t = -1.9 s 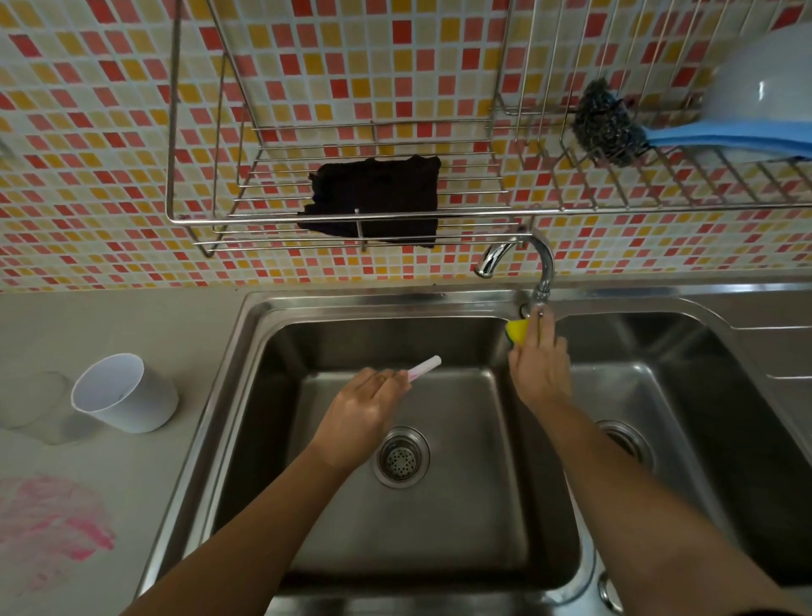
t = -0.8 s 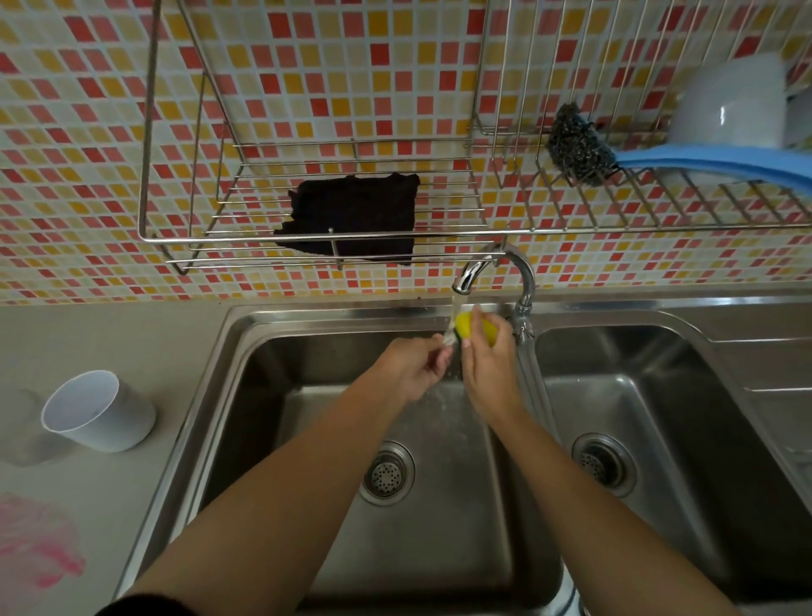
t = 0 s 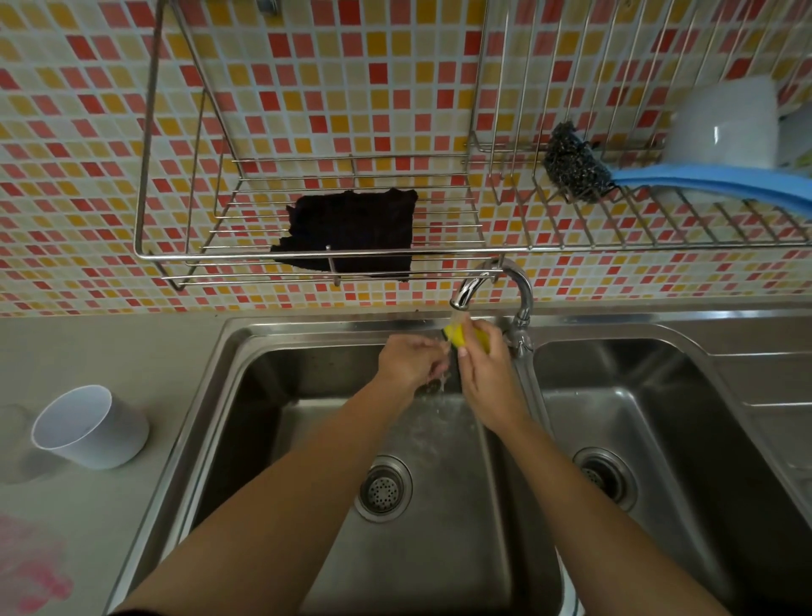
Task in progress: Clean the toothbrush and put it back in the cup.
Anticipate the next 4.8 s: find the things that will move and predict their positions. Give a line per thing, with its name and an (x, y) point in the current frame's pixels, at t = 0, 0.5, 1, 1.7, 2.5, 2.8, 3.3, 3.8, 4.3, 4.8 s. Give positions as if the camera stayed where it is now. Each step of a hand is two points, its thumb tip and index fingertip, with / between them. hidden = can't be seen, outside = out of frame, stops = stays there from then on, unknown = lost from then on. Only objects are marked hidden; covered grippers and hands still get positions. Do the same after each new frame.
small white stick (toothbrush): (444, 345) (440, 348) (436, 338) (444, 345) (463, 348) (439, 380) (387, 415) (382, 420) (365, 421) (309, 423)
yellow and green sponge: (464, 335) (471, 344) (471, 344) (470, 339) (499, 377) (479, 409) (492, 393) (507, 376) (519, 361) (392, 389)
left hand: (448, 346)/(451, 354) (443, 350)/(443, 336) (442, 339)/(440, 334) (430, 330)/(442, 356) (444, 330)/(441, 363) (430, 360)/(410, 370) (370, 398)/(364, 395) (355, 406)/(360, 395) (352, 406)/(337, 411) (291, 410)/(283, 429)
right hand: (461, 344)/(466, 308) (463, 354)/(471, 319) (464, 355)/(475, 320) (456, 367)/(472, 314) (503, 351)/(483, 353) (484, 396)/(474, 391) (463, 380)/(464, 400) (516, 366)/(510, 328) (525, 381)/(525, 330) (392, 376)/(403, 288)

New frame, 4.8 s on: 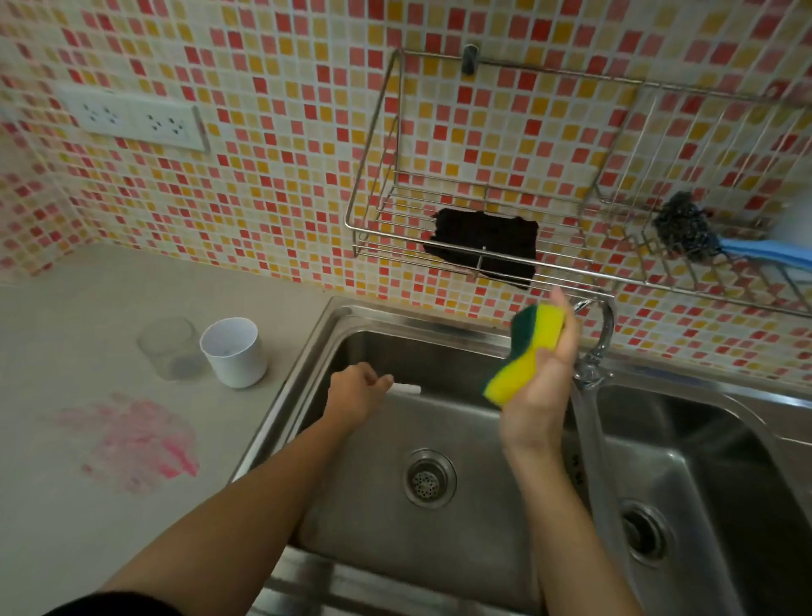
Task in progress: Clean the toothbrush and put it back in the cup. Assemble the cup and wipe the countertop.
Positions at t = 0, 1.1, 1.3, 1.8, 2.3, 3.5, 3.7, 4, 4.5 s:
small white stick (toothbrush): (402, 387) (235, 350) (194, 324) (216, 340) (229, 340) hidden hidden hidden hidden
yellow and green sponge: (527, 353) (397, 211) stops
white plastic cup cover: (233, 352) (233, 352) (233, 352) (234, 348) (241, 350) (252, 328) (221, 335) (208, 335) (212, 352)
clear plastic cup: (171, 349) (171, 349) (171, 349) (171, 349) (171, 349) (225, 359) (214, 365) (214, 374) (216, 387)
left hand: (390, 373)/(380, 387) (205, 338)/(207, 343) (170, 312)/(174, 318) (213, 308)/(215, 316) (225, 325)/(236, 326) (219, 382)/(217, 337) (216, 382)/(213, 338) (215, 385)/(214, 343) (201, 395)/(211, 350)
right hand: (537, 339)/(555, 279) (296, 220)/(297, 211) (239, 321)/(252, 299) (189, 370)/(244, 327) (197, 365)/(250, 331) (269, 347)/(232, 302) (248, 339)/(193, 306) (223, 350)/(175, 308) (221, 368)/(189, 315)

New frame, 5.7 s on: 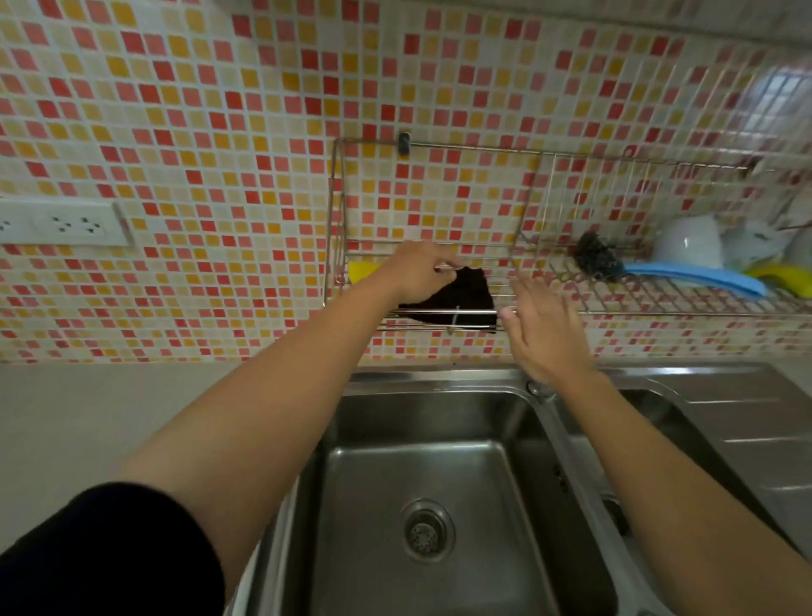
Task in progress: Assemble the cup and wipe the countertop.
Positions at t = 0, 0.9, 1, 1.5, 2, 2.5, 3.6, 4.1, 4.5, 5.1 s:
black cloth: (454, 298) (457, 259) (450, 257) (328, 272) (90, 519) outside outside outside outside outside
left hand: (456, 280)/(460, 265) (448, 234)/(434, 252) (454, 228)/(432, 247) (297, 209)/(314, 223) (98, 582)/(96, 555) outside/(147, 613) outside outside outside outside
right hand: (508, 307)/(517, 276) (511, 306)/(518, 274) (511, 306)/(518, 274) (408, 374)/(412, 327) (234, 561)/(247, 507) (227, 546)/(249, 502) (223, 549)/(250, 501) (223, 549)/(252, 501) (230, 547)/(262, 504) (227, 549)/(262, 504)

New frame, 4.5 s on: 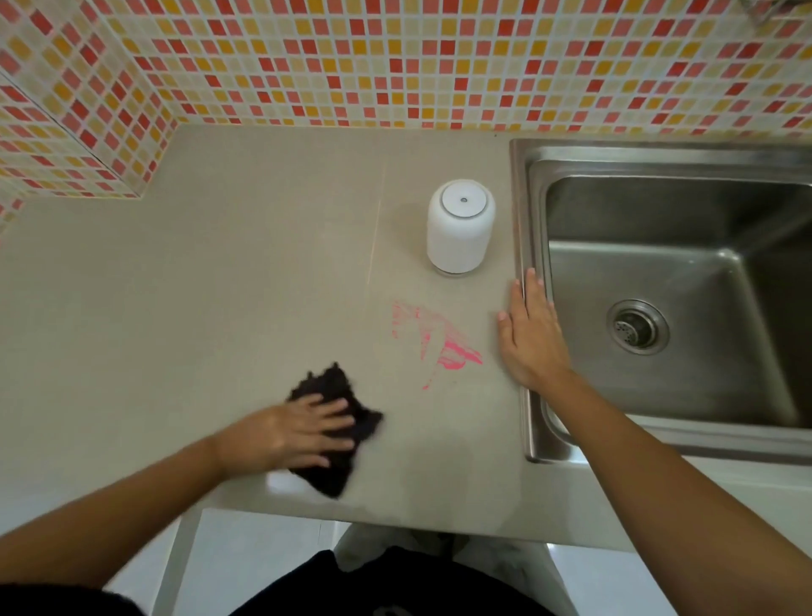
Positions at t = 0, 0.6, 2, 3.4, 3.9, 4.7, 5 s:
white plastic cup cover: (459, 226) (459, 226) (459, 226) (505, 192) (508, 186) (476, 199) (474, 181)
black cloth: (331, 428) (290, 368) (344, 325) (407, 387) (464, 414) (217, 358) (337, 278)
left hand: (338, 451)/(355, 431) (306, 376)/(314, 357) (364, 325)/(358, 312) (446, 399)/(441, 370) (489, 440)/(497, 400) (249, 344)/(251, 313) (365, 273)/(365, 245)
right hand: (503, 312)/(518, 279) (504, 313)/(518, 279) (484, 299)/(517, 257) (475, 242)/(525, 169) (477, 236)/(529, 164) (443, 250)/(492, 182) (439, 231)/(491, 165)

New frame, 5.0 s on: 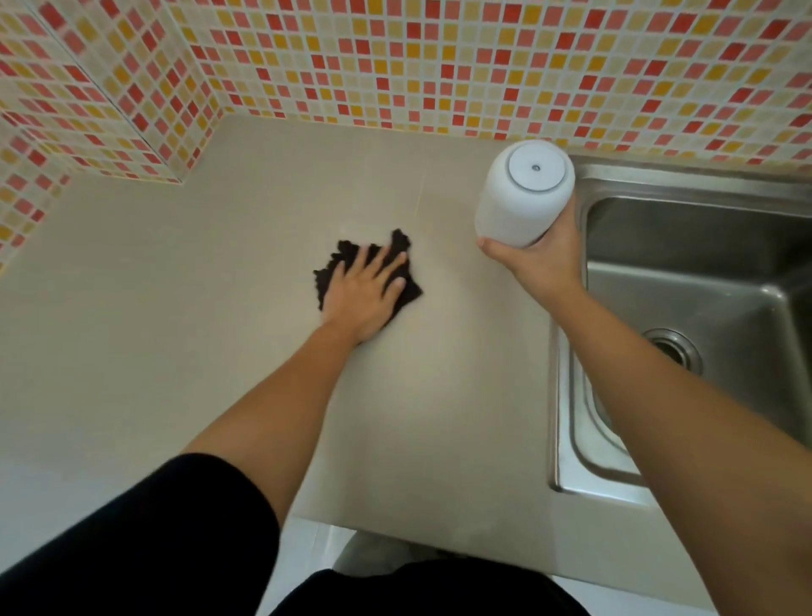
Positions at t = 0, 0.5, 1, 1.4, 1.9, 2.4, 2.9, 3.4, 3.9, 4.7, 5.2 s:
black cloth: (369, 279) (374, 405) (435, 398) (384, 273) (428, 411) (486, 402) (599, 468) outside outside outside outside
left hand: (399, 276)/(400, 248) (392, 410)/(411, 384) (450, 422)/(472, 403) (409, 279)/(418, 261) (428, 427)/(461, 418) (511, 435)/(530, 413) (638, 454)/(623, 436) outside outside outside outside
right hand: (482, 242)/(542, 179) (478, 238)/(537, 179) (490, 219)/(547, 173) (549, 269)/(568, 233) (564, 302)/(570, 271) (563, 301)/(569, 269) (637, 274)/(632, 254) outside outside outside outside

